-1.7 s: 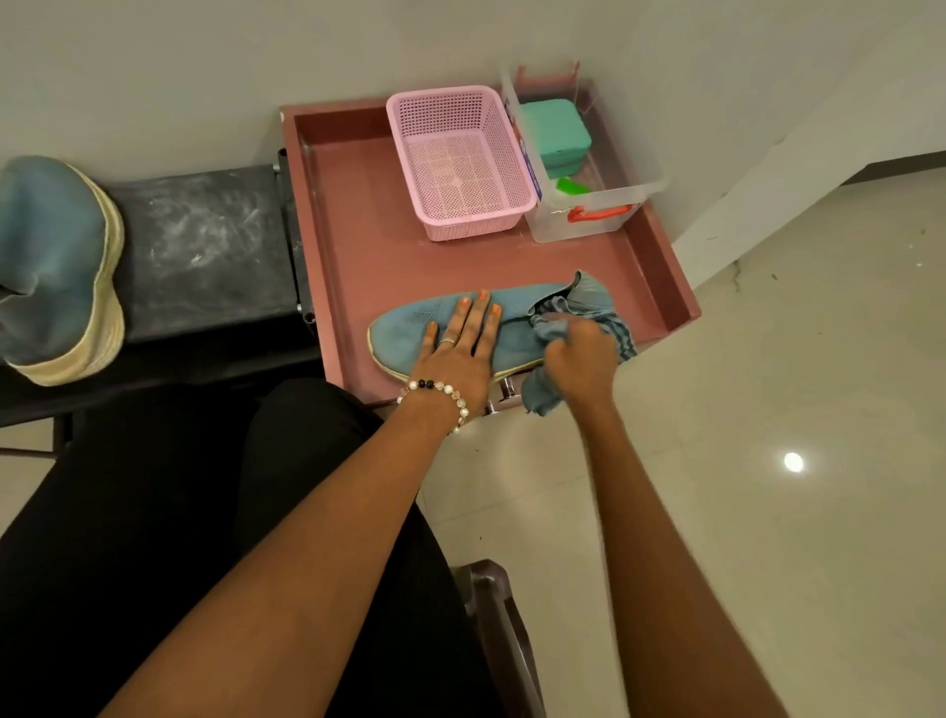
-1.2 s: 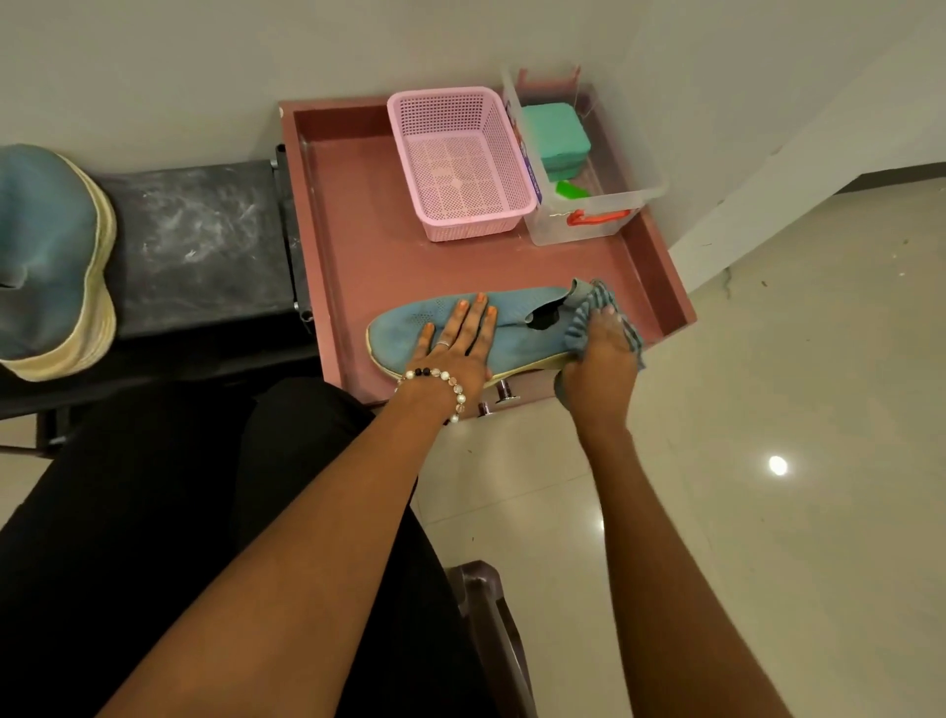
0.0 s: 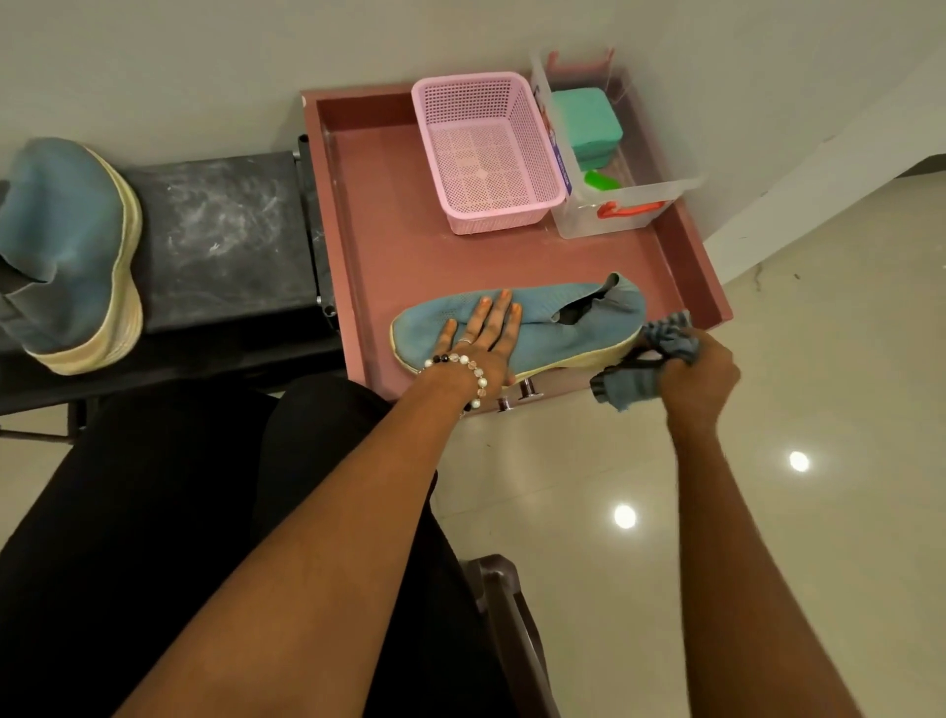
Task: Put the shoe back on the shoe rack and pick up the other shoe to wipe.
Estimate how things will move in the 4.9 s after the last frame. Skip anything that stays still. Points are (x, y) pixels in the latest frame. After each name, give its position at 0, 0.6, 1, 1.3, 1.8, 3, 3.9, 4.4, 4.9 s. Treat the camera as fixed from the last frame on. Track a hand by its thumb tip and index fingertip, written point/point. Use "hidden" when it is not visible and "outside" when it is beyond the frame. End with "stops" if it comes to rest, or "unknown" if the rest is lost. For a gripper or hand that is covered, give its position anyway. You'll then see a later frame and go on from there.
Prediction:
blue slip-on shoe: (522, 329) (523, 328) (522, 329) (522, 328) (523, 328) (524, 328) (524, 330) (522, 333) (522, 305)
blue checked towel: (647, 363) (615, 329) (626, 324) (658, 314) (646, 318) (636, 348) (634, 301) (620, 383) (649, 364)
left hand: (506, 371)/(513, 304) (506, 371)/(513, 303) (507, 372)/(515, 303) (508, 372)/(515, 303) (507, 371)/(515, 302) (508, 369)/(515, 302) (507, 368)/(515, 302) (504, 405)/(497, 293) (463, 360)/(481, 291)
right hand: (677, 358)/(667, 334) (589, 328)/(604, 274) (626, 309)/(629, 295) (662, 289)/(656, 285) (649, 308)/(653, 304) (659, 306)/(650, 303) (633, 331)/(617, 308) (641, 369)/(638, 352) (677, 340)/(669, 325)

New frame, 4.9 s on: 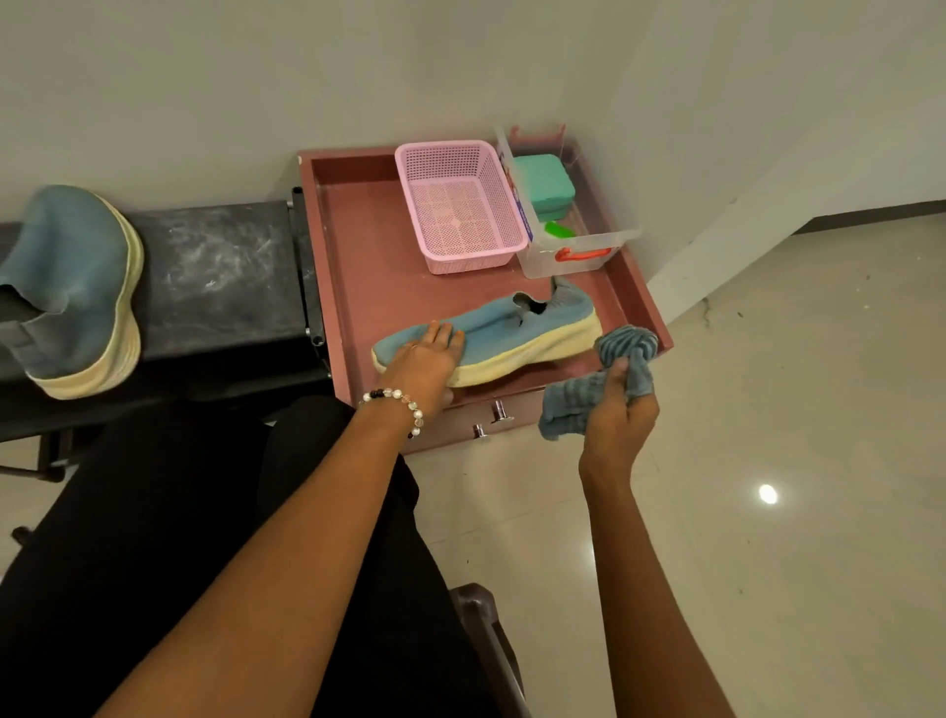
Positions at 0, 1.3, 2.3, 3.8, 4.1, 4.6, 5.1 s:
blue slip-on shoe: (492, 335) (465, 321) (472, 321) (477, 318) (484, 320) (475, 309) (475, 309)
blue checked towel: (599, 382) (497, 348) (569, 326) (503, 352) (572, 342) (550, 330) (492, 343)
left hand: (440, 383)/(456, 323) (419, 374)/(419, 297) (420, 368)/(424, 294) (422, 373)/(439, 307) (430, 371)/(443, 303) (441, 363)/(417, 301) (442, 363)/(421, 305)
right hand: (620, 361)/(613, 349) (503, 380)/(486, 320) (576, 320)/(577, 287) (502, 402)/(477, 339) (578, 331)/(577, 282) (547, 314)/(569, 281) (512, 389)/(491, 321)

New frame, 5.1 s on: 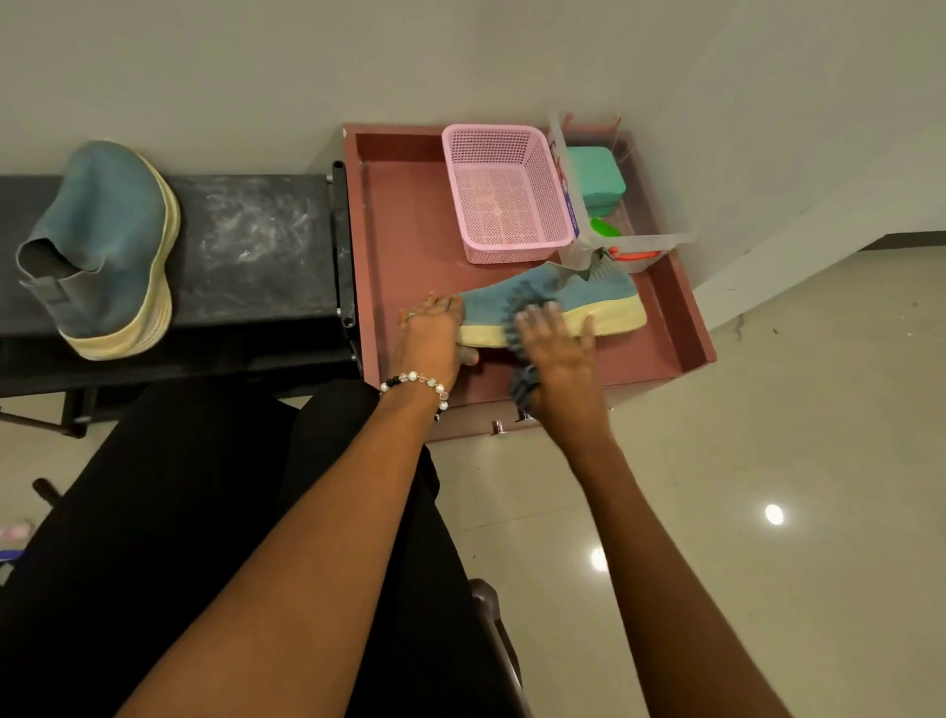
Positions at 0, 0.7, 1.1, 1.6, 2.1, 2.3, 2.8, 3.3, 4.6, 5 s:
blue slip-on shoe: (525, 305) (522, 369) (522, 458) (522, 458) (522, 458) (522, 458) (522, 458) (522, 458) (338, 344) outside
blue checked towel: (529, 340) (595, 395) (575, 374) (578, 367) (535, 357) (519, 364) (650, 357) (661, 294) (621, 320) (621, 320)
left hand: (474, 356)/(458, 294) (448, 385)/(465, 338) (541, 312)/(557, 375) (572, 402)/(569, 445) (521, 362)/(507, 335) (495, 355)/(492, 335) (529, 377)/(531, 360) (483, 331)/(492, 325) (463, 336)/(328, 358) outside
right hand: (545, 390)/(531, 318) (647, 405)/(639, 375) (644, 364)/(613, 346) (685, 370)/(665, 344) (650, 426)/(645, 404) (628, 397)/(609, 382) (715, 359)/(705, 346) (718, 258)/(715, 223) (527, 332)/(519, 335) outside/(40, 376)

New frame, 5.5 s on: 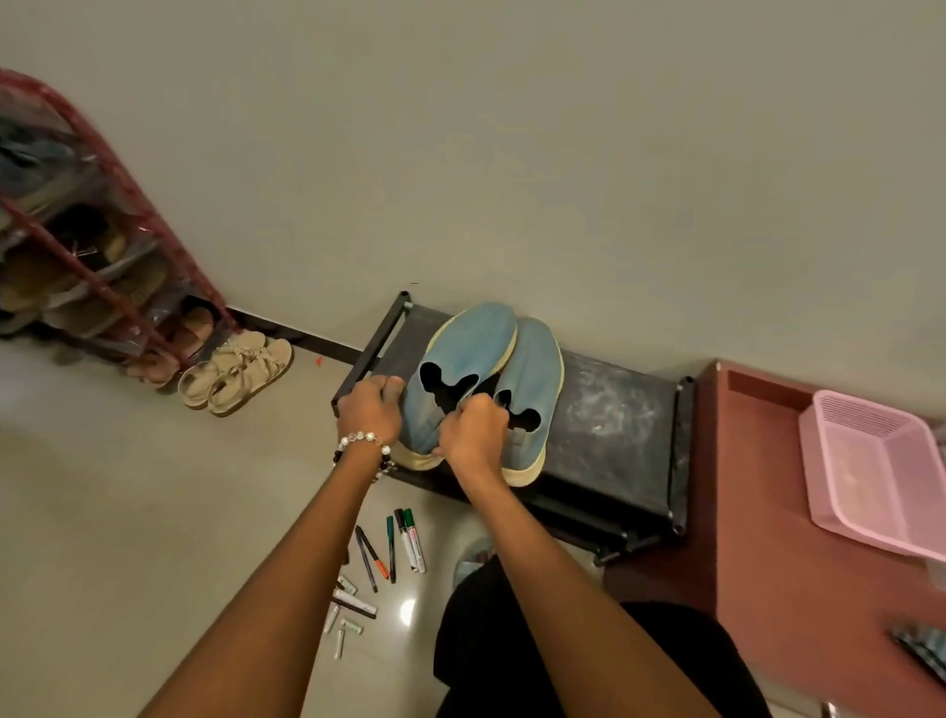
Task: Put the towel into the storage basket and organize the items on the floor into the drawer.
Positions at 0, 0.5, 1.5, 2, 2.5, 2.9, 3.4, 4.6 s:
blue checked towel: (922, 648) (922, 648) (922, 648) outside (888, 657) (885, 630) (843, 577) (889, 627)
left hand: (394, 374)/(400, 392) (401, 379)/(412, 415) (837, 604)/(843, 603) (845, 694)/(850, 682) (912, 674)/(878, 639) outside outside (943, 609)/(937, 641)
right hand: (456, 414)/(450, 421) (457, 404)/(461, 403) outside/(938, 692) (924, 673)/outside outside outside outside outside

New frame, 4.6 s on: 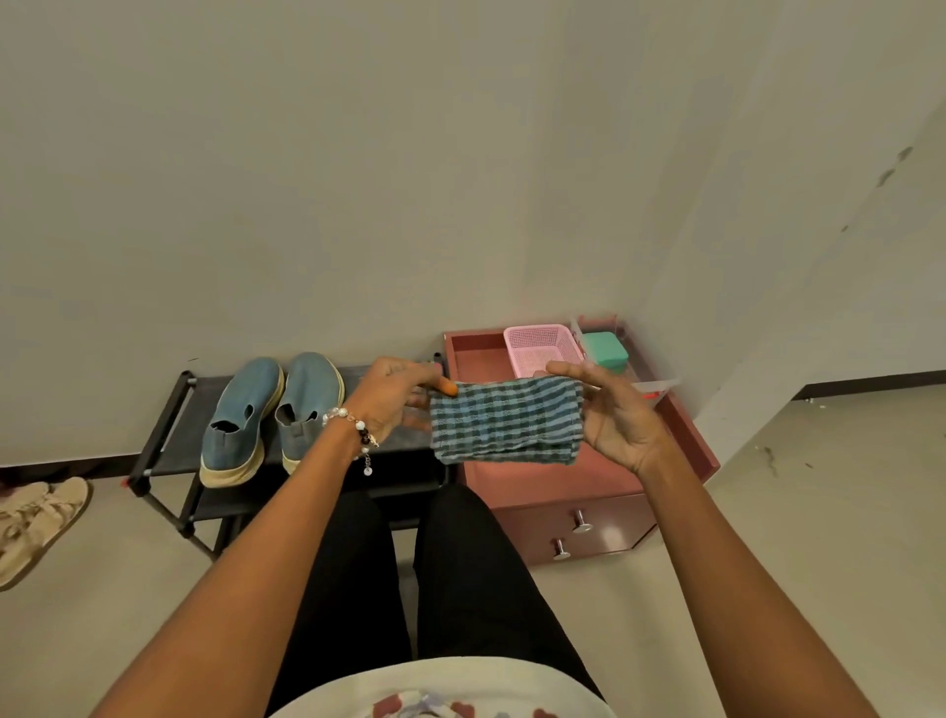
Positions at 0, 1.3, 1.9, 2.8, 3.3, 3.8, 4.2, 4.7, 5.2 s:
blue checked towel: (506, 420) (494, 411) (525, 392) (535, 354) stops
reddish-brown cabinet drawer: (579, 520) (579, 520) (579, 520) (579, 520) (579, 520) (583, 514) (587, 509) (599, 546) (614, 544)
left hand: (448, 373)/(455, 390) (495, 392)/(497, 377) (511, 394)/(496, 381) (499, 351)/(500, 346) (521, 403)/(529, 401) (546, 516)/(558, 496) (543, 519)/(553, 492) (546, 608)/(555, 605) (508, 469)/(512, 460)
right hand: (566, 378)/(546, 375) (503, 401)/(513, 379) (525, 398)/(533, 374) (550, 348)/(554, 341) (582, 425)/(575, 421) (582, 541)/(581, 506) (596, 556)/(584, 529) (635, 658)/(615, 623) (555, 470)/(556, 485)

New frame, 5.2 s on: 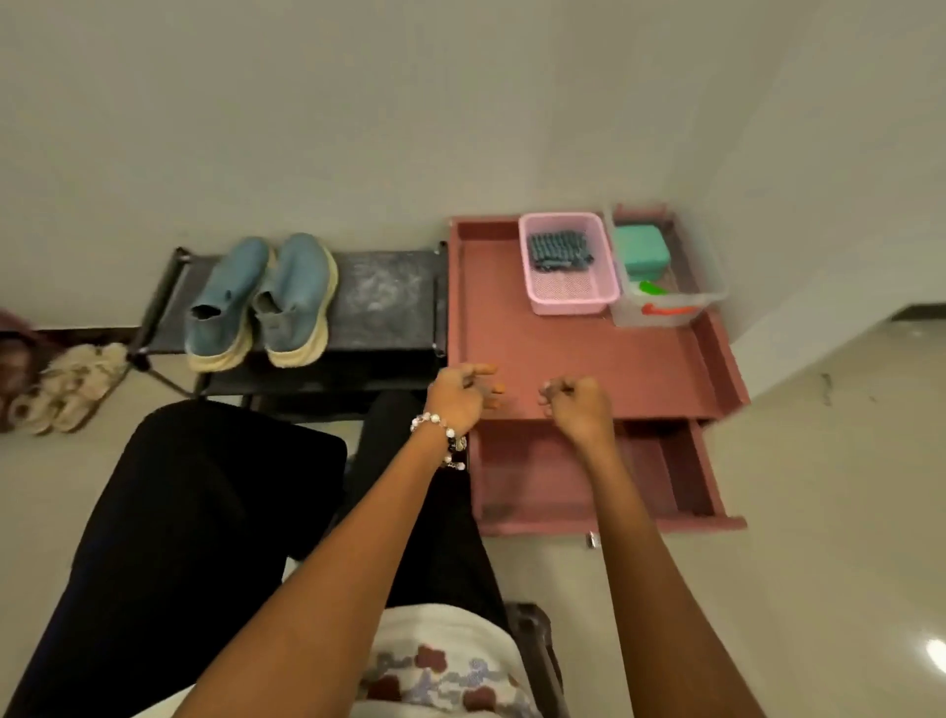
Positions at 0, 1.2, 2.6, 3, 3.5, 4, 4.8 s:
white marker with green cap: (287, 459) (287, 459) (225, 511) (213, 564) (201, 567) (186, 543) (205, 437)
white marker with black cap: hidden (240, 464) (274, 464) (211, 560) (196, 558) (186, 544) (199, 446)
white marker with dark cap and red band: hidden (198, 517) (198, 517) (198, 517) (190, 527) (162, 529) (169, 443)
all-black marker: (225, 481) (225, 481) (225, 481) (225, 481) (225, 481) (222, 482) (234, 407)
left hand: (484, 387)/(492, 376) (151, 535)/(152, 523) (225, 489)/(229, 500) (208, 544)/(216, 550) (208, 542)/(203, 548) (186, 525)/(193, 527) (223, 434)/(213, 430)
right hand: (541, 391)/(538, 408) (255, 469)/(258, 473) (273, 477)/(278, 462) (228, 525)/(237, 522) (231, 535)/(231, 515) (205, 495)/(218, 478) (219, 429)/(222, 424)

